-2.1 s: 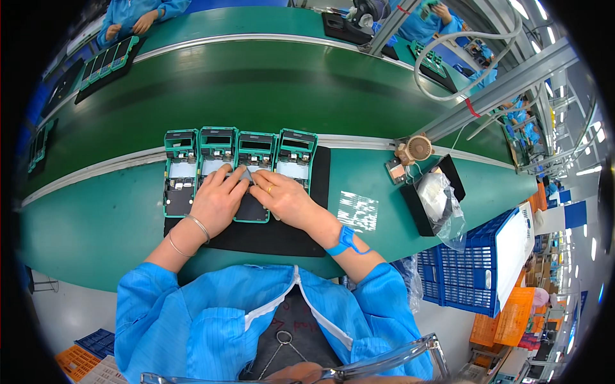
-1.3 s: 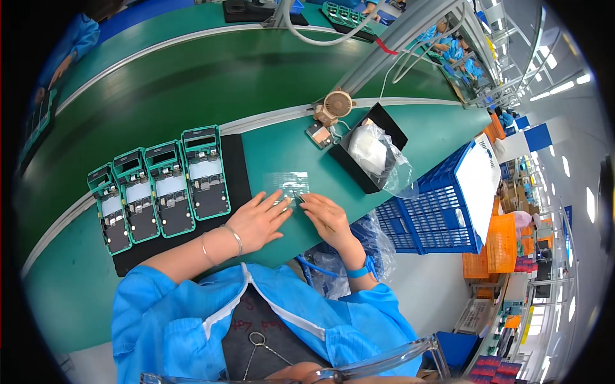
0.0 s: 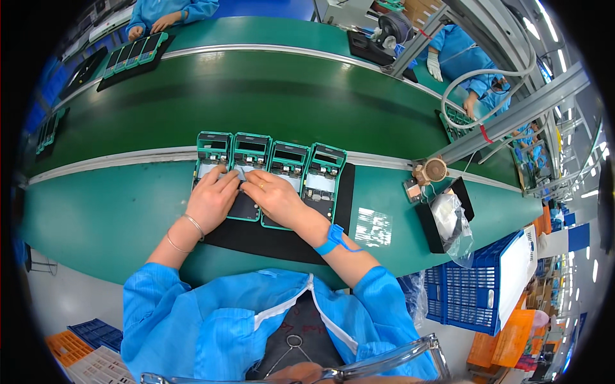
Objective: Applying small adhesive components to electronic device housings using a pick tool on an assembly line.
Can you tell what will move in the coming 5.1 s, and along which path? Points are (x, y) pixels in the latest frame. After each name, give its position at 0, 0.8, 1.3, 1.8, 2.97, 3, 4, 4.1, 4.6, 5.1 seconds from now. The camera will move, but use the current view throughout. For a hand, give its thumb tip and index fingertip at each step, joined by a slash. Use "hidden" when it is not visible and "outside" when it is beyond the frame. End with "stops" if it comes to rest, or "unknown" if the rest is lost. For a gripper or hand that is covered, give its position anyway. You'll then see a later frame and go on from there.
black tray with four green housings: (271, 197) (271, 197) (271, 197) (271, 197) (271, 197) (271, 197) (271, 197) (271, 197) (270, 197) (283, 160)
metal tweezers: (247, 177) (256, 174) (389, 241) (383, 237) (212, 174) (212, 174) (215, 175) (223, 173) (397, 216) (392, 220)
left hand: (234, 192)/(236, 180) (233, 192)/(238, 181) (311, 241)/(328, 225) (351, 262)/(367, 246) (201, 191)/(203, 178) (201, 192)/(202, 178) (199, 193)/(205, 178) (199, 194)/(205, 180) (237, 241)/(245, 214) (253, 214)/(267, 180)
right hand: (253, 197)/(245, 186) (264, 197)/(256, 184) (388, 247)/(389, 241) (383, 250)/(383, 243) (217, 191)/(211, 182) (217, 191)/(210, 182) (225, 194)/(215, 183) (234, 194)/(223, 183) (392, 209)/(387, 204) (387, 214)/(382, 208)

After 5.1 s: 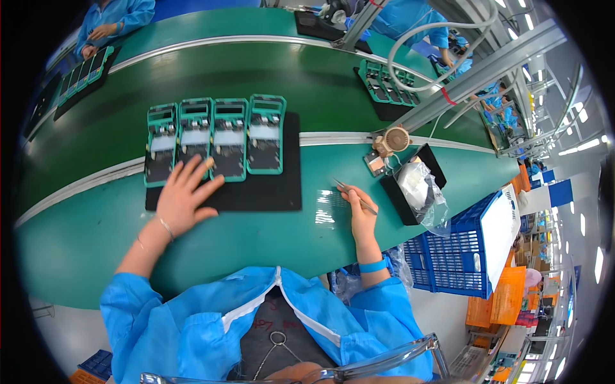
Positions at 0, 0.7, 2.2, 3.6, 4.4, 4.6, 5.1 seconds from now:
black tray with four green housings: (223, 156) (149, 88) stops
black tray with four green housings: (387, 89) (387, 89) (329, 95) (225, 197) stops
metal tweezers: (356, 197) (344, 213) (345, 229) (334, 223) (277, 185) (270, 181) (269, 181)
clear plastic adhesive sheet: (332, 208) (332, 208) (340, 226) (339, 212) stops
left hand: (211, 215)/(218, 178) (309, 106)/(310, 106) (280, 112)/(279, 110) (308, 250)/(320, 225) (255, 200)/(258, 184) stops
right hand: (350, 191)/(344, 186) (331, 208)/(325, 201) (335, 228)/(328, 223) (334, 233)/(334, 226) (284, 204)/(278, 193) (279, 202)/(269, 188) (278, 201)/(268, 187)

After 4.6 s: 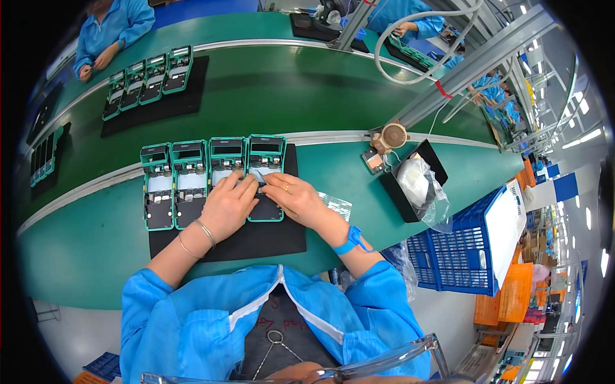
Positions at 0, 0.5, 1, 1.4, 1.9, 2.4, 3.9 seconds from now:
metal tweezers: (267, 180) (266, 181) (267, 180) (339, 207) (336, 221) (273, 196) (296, 180)
left hand: (252, 202)/(255, 182) (252, 202)/(255, 182) (253, 201)/(255, 182) (264, 209)/(266, 190) (312, 251)/(324, 229) (229, 204)/(232, 192) (213, 200)/(215, 187)
right hand: (277, 201)/(266, 188) (275, 200)/(265, 187) (275, 198)/(265, 186) (332, 212)/(330, 206) (336, 235)/(336, 227) (277, 209)/(272, 200) (302, 201)/(297, 190)

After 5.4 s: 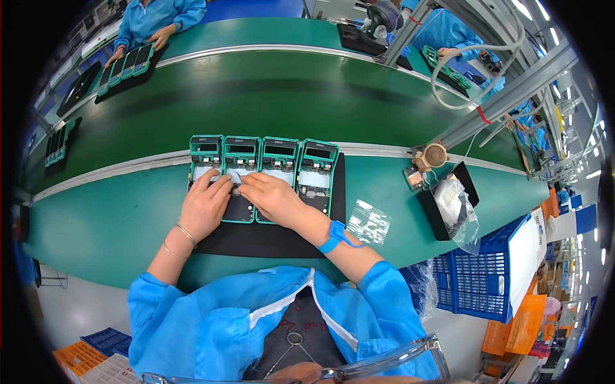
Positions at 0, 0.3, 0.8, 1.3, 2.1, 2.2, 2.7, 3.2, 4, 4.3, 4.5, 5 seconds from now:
metal tweezers: (242, 180) (239, 179) (240, 180) (377, 202) (380, 235) (379, 224) (238, 197) (206, 177) (206, 178) (211, 176) (286, 173) (384, 214)
left hand: (226, 197)/(230, 184) (225, 197)/(230, 183) (225, 198)/(231, 183) (234, 197)/(239, 183) (349, 260)/(363, 243) (347, 262)/(363, 245) (194, 192)/(195, 181) (196, 194)/(197, 181) (195, 193)/(197, 180) (195, 196)/(199, 181) (192, 197)/(196, 183) (254, 264)/(268, 240)
right hand: (251, 199)/(243, 188) (247, 196)/(239, 187) (248, 199)/(239, 188) (374, 215)/(374, 207) (377, 246)/(378, 238) (375, 238)/(376, 230) (245, 213)/(239, 204) (217, 196)/(206, 185) (216, 200)/(206, 186) (222, 200)/(215, 188) (286, 185)/(278, 175) (379, 209)/(373, 204)

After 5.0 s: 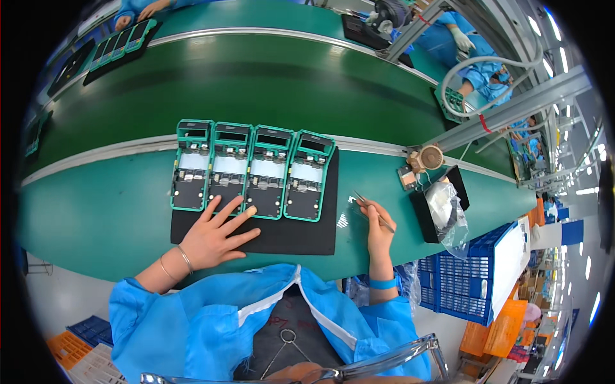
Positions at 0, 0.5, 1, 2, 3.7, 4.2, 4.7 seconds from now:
black tray with four green housings: (255, 189) (261, 71) (220, 67) stops
metal tweezers: (375, 212) (370, 212) (372, 178) (364, 169) (368, 173) (377, 172) (400, 225)
left hand: (241, 257)/(257, 233) (260, 112)/(267, 92) (291, 192)/(305, 174) (288, 188)/(303, 172) (295, 192)/(308, 176) (295, 191)/(308, 173) (354, 130)/(356, 135)
right hand: (370, 207)/(365, 201) (364, 206)/(360, 198) (367, 172)/(362, 165) (362, 163)/(355, 158) (363, 167)/(357, 163) (375, 168)/(368, 162) (397, 219)/(392, 213)

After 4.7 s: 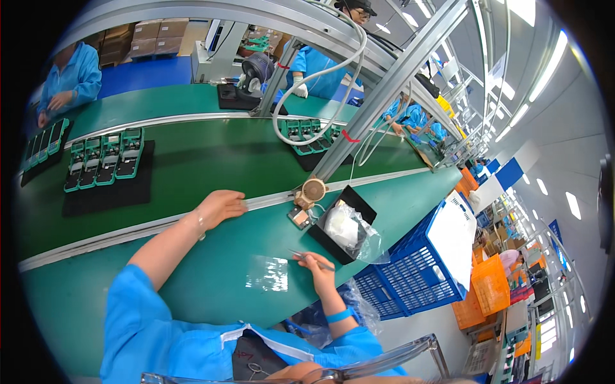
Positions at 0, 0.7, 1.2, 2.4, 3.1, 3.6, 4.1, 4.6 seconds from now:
black tray with four green housings: (310, 139) (309, 143) (301, 139) (167, 280) (178, 282) (182, 276) stops
metal tweezers: (312, 261) (313, 268) (311, 268) (249, 292) (239, 264) (297, 278) (273, 278) (252, 262)
left hand: (236, 193)/(242, 197) (299, 163)/(293, 162) (279, 155)/(276, 159) (106, 323)/(104, 297) (121, 274)/(108, 252) (208, 300)/(215, 277) (257, 314)/(262, 289) (246, 304)/(250, 281)
right hand: (306, 257)/(300, 254) (307, 265)/(299, 263) (301, 267)/(295, 263) (247, 289)/(238, 290) (235, 261)/(224, 259) (290, 278)/(285, 273) (277, 288)/(273, 282) (261, 276)/(256, 268)

